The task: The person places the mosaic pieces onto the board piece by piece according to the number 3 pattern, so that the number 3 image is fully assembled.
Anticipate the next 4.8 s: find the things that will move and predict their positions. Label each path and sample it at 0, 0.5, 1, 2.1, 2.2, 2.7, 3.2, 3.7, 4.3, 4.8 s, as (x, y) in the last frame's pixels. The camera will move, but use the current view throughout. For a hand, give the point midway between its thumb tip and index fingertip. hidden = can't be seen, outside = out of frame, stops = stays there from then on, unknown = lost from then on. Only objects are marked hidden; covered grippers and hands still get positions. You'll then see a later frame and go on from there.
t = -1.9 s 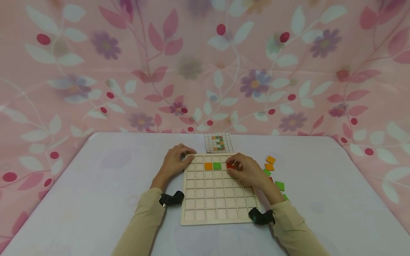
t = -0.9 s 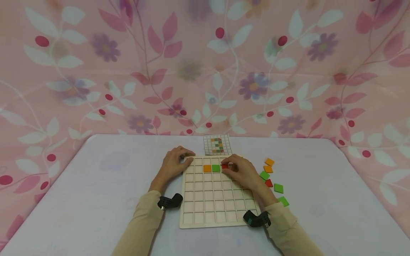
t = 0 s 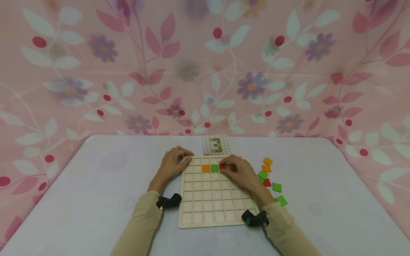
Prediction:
right hand: (219, 168) (219, 168) (225, 168) (269, 179) (273, 182) (275, 194) (277, 202) (280, 204) stops

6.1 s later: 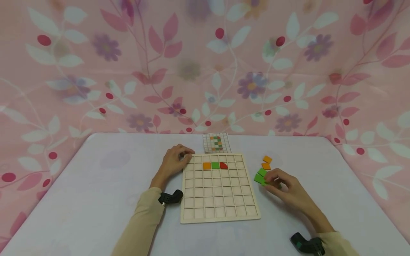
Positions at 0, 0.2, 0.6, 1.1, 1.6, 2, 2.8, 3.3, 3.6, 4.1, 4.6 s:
green square tile: (264, 181) (260, 178) (255, 175) (248, 172) (243, 169) (241, 166) (233, 167) (229, 171) (227, 173) stops
right hand: (266, 187) (262, 184) (256, 181) (249, 176) (245, 173) (242, 170) (232, 170) (226, 173) (224, 175) stops

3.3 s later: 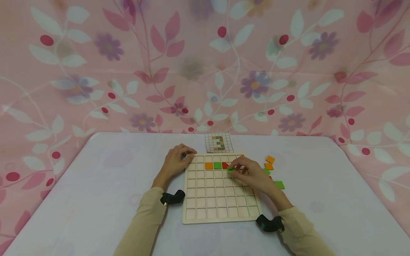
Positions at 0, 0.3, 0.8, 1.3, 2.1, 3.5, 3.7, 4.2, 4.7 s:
right hand: (228, 173) (226, 175) (225, 176) (225, 176) (224, 176) (245, 159) (256, 154) (270, 155) (273, 158)

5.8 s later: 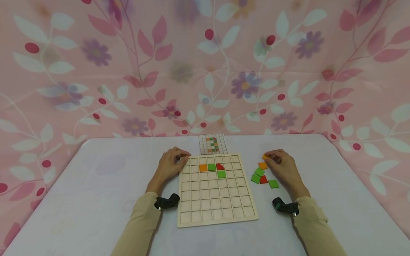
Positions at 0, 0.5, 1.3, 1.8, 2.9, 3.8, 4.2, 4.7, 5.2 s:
orange square tile: (265, 157) (265, 157) (263, 156) (260, 158) (245, 163) (232, 171) (227, 176) (224, 182) (223, 183)
right hand: (265, 158) (265, 158) (261, 156) (257, 159) (242, 165) (229, 174) (223, 179) (220, 185) (220, 185)

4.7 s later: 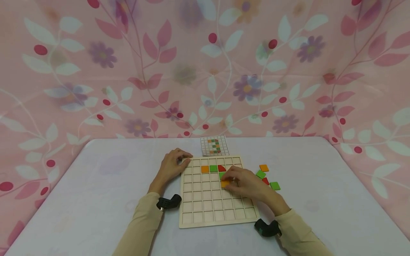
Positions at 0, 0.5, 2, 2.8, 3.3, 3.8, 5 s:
right hand: (222, 186) (222, 186) (223, 187) (226, 184) (225, 185) (233, 178) (273, 185)

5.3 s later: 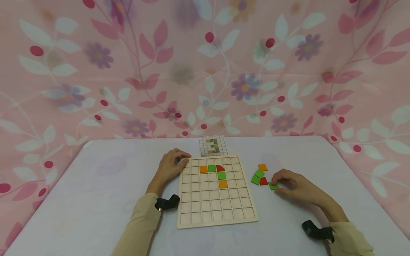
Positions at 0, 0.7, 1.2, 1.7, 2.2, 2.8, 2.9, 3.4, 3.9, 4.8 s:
green square tile: (273, 186) (273, 186) (272, 186) (268, 185) (259, 183) (251, 184) (249, 184) (244, 183) (238, 181) (219, 180)
right hand: (274, 189) (274, 190) (272, 189) (266, 187) (258, 186) (250, 187) (248, 187) (242, 186) (236, 185) (216, 184)

